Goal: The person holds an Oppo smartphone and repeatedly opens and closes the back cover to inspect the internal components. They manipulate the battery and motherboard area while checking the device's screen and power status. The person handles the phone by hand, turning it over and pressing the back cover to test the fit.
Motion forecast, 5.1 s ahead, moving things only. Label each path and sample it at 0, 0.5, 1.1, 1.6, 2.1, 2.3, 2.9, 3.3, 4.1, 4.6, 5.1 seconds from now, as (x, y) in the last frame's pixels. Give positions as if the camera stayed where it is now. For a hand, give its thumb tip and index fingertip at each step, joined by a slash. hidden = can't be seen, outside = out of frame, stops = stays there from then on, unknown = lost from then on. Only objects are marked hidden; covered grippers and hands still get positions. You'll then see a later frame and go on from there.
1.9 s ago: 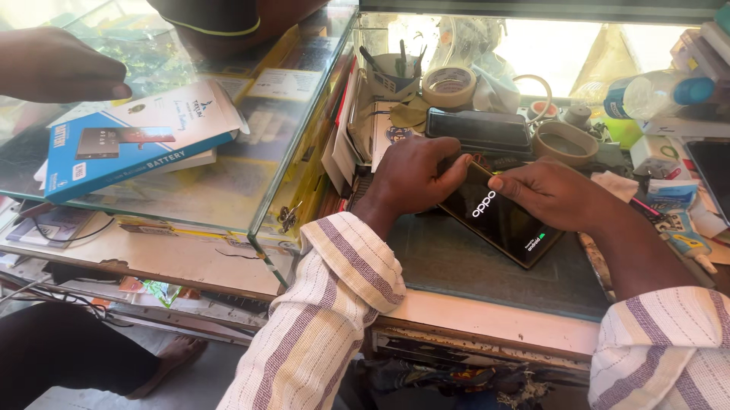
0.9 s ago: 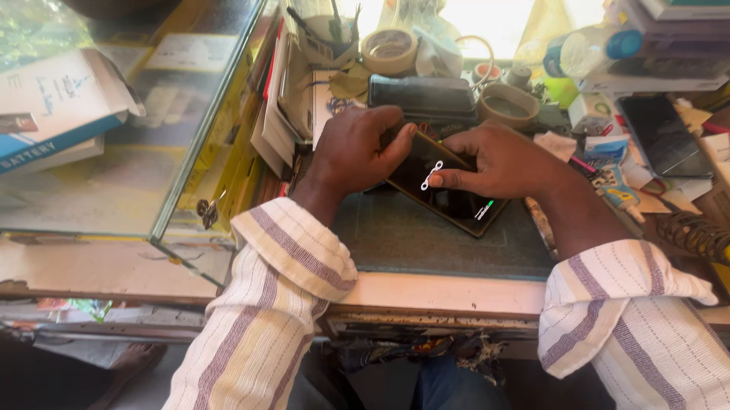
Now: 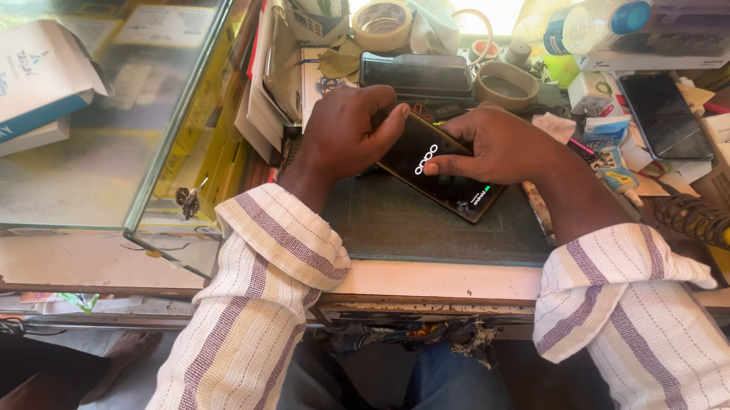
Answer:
black Oppo smartphone: (439, 166) (439, 157) (436, 143) (435, 143) (434, 142) (434, 142) (436, 144) (438, 148) (441, 140) (444, 110) (441, 96)
left hand: (406, 106)/(380, 119) (409, 103)/(381, 120) (405, 94)/(379, 122) (404, 98)/(374, 123) (404, 96)/(373, 122) (403, 94)/(376, 121) (404, 94)/(378, 119) (405, 99)/(381, 122) (405, 94)/(383, 117) (434, 135)/(430, 129) (433, 114)/(425, 126)
right hand: (429, 177)/(441, 165) (429, 167)/(432, 155) (431, 154)/(434, 140) (430, 153)/(436, 141) (429, 149)/(437, 142) (429, 146)/(438, 143) (459, 114)/(443, 136) (448, 130)/(448, 142) (445, 157)/(441, 145) (448, 127)/(451, 122) (441, 109)/(443, 107)

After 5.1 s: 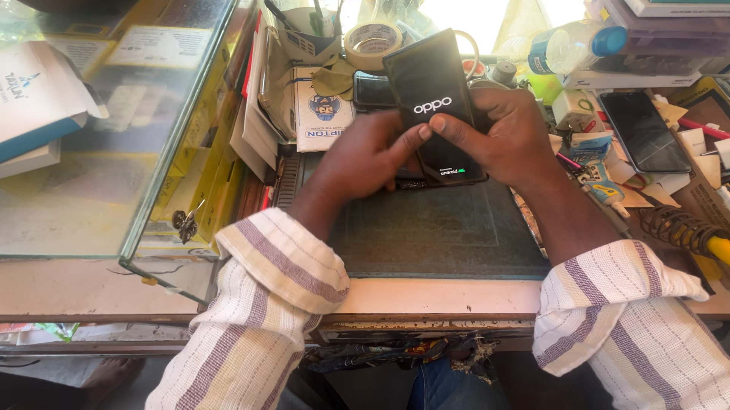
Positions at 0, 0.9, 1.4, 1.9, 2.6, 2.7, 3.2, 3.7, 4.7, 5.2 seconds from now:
black Oppo smartphone: (437, 112) (402, 115) (405, 133) (408, 142) (405, 140) (405, 140) (399, 129) (402, 117) (420, 101) (419, 100)
left hand: (429, 129)/(420, 140) (435, 146)/(436, 127) (418, 125)/(433, 106) (424, 129)/(433, 111) (424, 129)/(422, 125) (425, 128)/(424, 124) (418, 114)/(417, 114) (430, 132)/(420, 117) (413, 128)/(415, 115) (417, 131)/(411, 122)
right hand: (437, 125)/(439, 123) (410, 164)/(415, 107) (448, 114)/(453, 110) (440, 139)/(442, 138) (435, 139)/(440, 137) (432, 140)/(437, 137) (409, 185)/(418, 77) (404, 181)/(422, 57) (412, 165)/(442, 48) (411, 165)/(439, 48)

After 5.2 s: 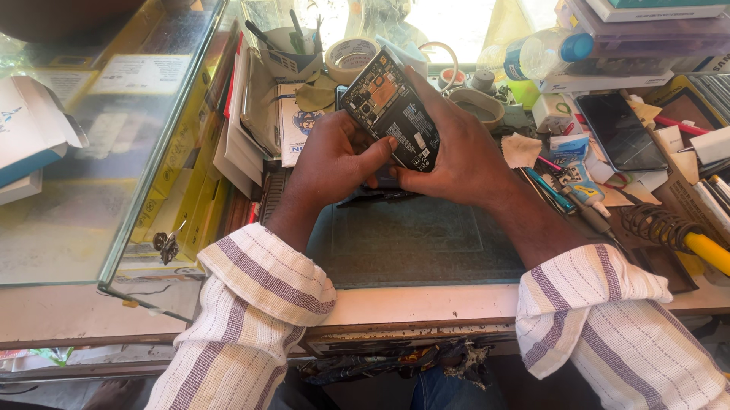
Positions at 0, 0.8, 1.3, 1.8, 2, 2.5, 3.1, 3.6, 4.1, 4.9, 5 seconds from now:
black Oppo smartphone: (395, 115) (386, 137) (385, 138) (390, 127) (403, 130) (411, 169) stops
left hand: (394, 144)/(389, 135) (376, 106)/(372, 112) (374, 108)/(374, 111) (343, 80)/(365, 86) (334, 85)/(358, 66) (347, 94)/(376, 121) (351, 96)/(370, 148) stops
right hand: (390, 177)/(409, 66) (396, 191)/(392, 83) (394, 194)/(390, 84) (399, 188)/(395, 87) (425, 168)/(381, 123) (436, 160)/(379, 187) (428, 165)/(380, 194) (429, 166)/(380, 193) (427, 166)/(374, 192) (427, 168)/(391, 202) (426, 166)/(386, 196)

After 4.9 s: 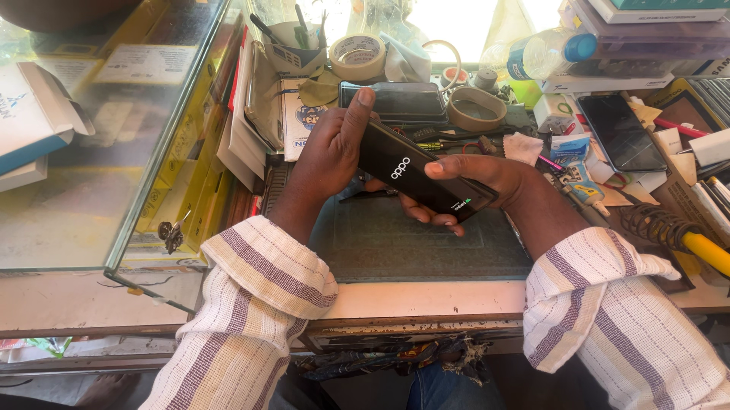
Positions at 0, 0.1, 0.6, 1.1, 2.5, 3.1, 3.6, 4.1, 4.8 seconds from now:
black Oppo smartphone: (420, 171) (421, 171) (430, 140) (431, 143) (438, 122) (440, 124) (442, 126) (442, 130) (471, 134)
left hand: (365, 91)/(379, 141) (364, 91)/(379, 142) (420, 158)/(336, 39) (371, 98)/(379, 88) (399, 133)/(385, 123) (401, 136)/(382, 132) (401, 140)/(379, 139) (400, 145)/(376, 149) (435, 140)/(420, 134)
right hand: (435, 165)/(396, 199) (435, 163)/(391, 193) (447, 136)/(413, 173) (452, 127)/(395, 169) (482, 86)/(406, 128) (483, 85)/(410, 133) (480, 86)/(408, 137) (476, 90)/(409, 138) (499, 104)/(442, 134)

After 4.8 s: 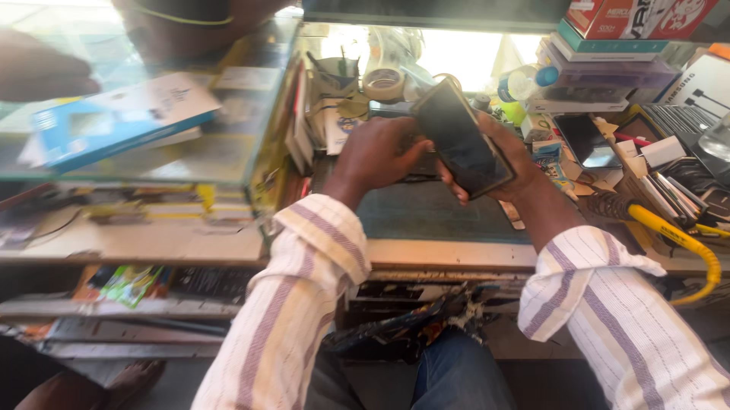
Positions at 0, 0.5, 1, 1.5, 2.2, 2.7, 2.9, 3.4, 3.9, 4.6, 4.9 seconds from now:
black Oppo smartphone: (462, 138) (500, 112) (491, 89) (466, 40) (460, 12) (431, 34) (425, 73) (438, 182) (416, 178) (413, 172) (411, 168)
left hand: (429, 144)/(416, 139) (465, 119)/(447, 122) (456, 98)/(436, 103) (428, 53)/(410, 56) outside outside/(369, 24) (352, 3)/(369, 54) (397, 149)/(398, 148) (377, 114)/(393, 140) (362, 102)/(399, 139) (331, 84)/(396, 117)
right hand: (486, 110)/(436, 139) (523, 83)/(473, 117) (510, 56)/(462, 97) outside/(440, 56) outside/(412, 26) outside/(391, 46) (450, 42)/(409, 101) (453, 158)/(416, 204) (427, 153)/(381, 194) (423, 146)/(377, 192) (431, 130)/(367, 176)

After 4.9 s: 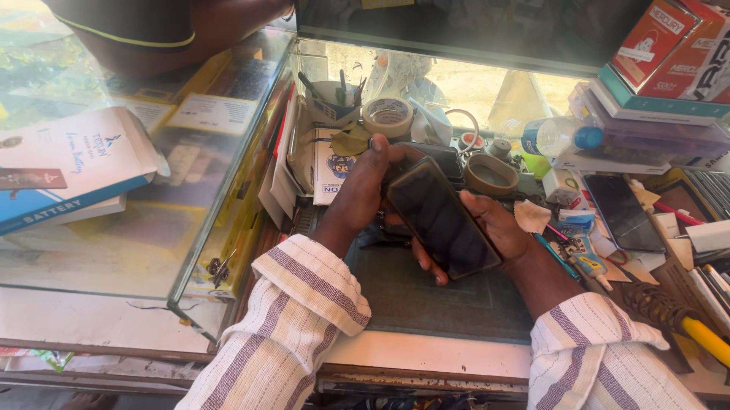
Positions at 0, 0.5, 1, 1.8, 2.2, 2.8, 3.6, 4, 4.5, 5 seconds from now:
black Oppo smartphone: (443, 219) (492, 172) (476, 176) (479, 175) (479, 174) (495, 169) (499, 167) (502, 167) (503, 169) (494, 172)
left hand: (377, 134)/(430, 167) (435, 174)/(421, 184) (448, 190)/(434, 188) (413, 132)/(384, 85) (223, 58)/(130, 31) (451, 196)/(471, 177) (459, 251)/(425, 221) (454, 232)/(435, 218) (456, 232)/(442, 212) (458, 244)/(434, 219)
right hand: (468, 186)/(396, 220) (550, 153)/(445, 142) (530, 156)/(440, 148) (518, 163)/(442, 148) (519, 161)/(442, 149) (552, 144)/(451, 145) (530, 155)/(471, 140) (543, 151)/(471, 141) (539, 154)/(472, 143) (532, 157)/(458, 150)

